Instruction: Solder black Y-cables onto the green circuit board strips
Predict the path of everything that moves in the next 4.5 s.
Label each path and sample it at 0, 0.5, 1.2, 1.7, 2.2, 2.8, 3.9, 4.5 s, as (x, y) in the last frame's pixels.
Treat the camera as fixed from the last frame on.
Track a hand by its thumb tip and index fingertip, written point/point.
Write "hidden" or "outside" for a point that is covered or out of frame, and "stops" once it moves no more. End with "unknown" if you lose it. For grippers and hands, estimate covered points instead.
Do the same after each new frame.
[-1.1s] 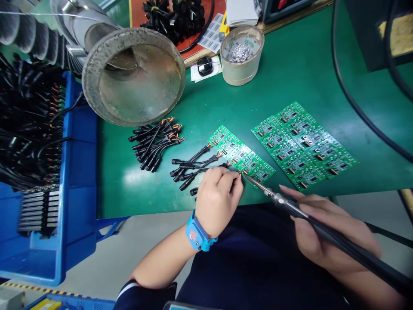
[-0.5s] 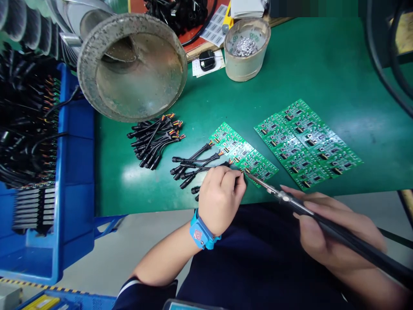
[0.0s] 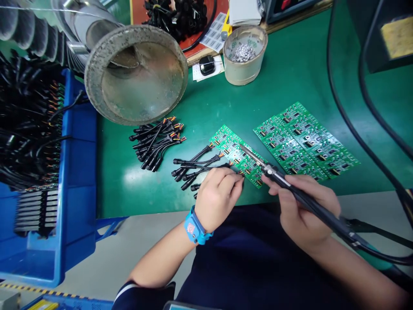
black soldering iron: (310, 204) (316, 215) (325, 230) (306, 210) (289, 193) (294, 179) (289, 204) (322, 237)
black Y-cable: hidden hidden hidden hidden (147, 133) (230, 193) (239, 193) (230, 192)
left hand: (242, 182)/(243, 179) (246, 180)/(243, 179) (245, 179)/(242, 180) (244, 180)/(243, 181) (162, 137)/(158, 132) (223, 184)/(229, 187) (244, 194)/(247, 187) (237, 194)/(237, 184)

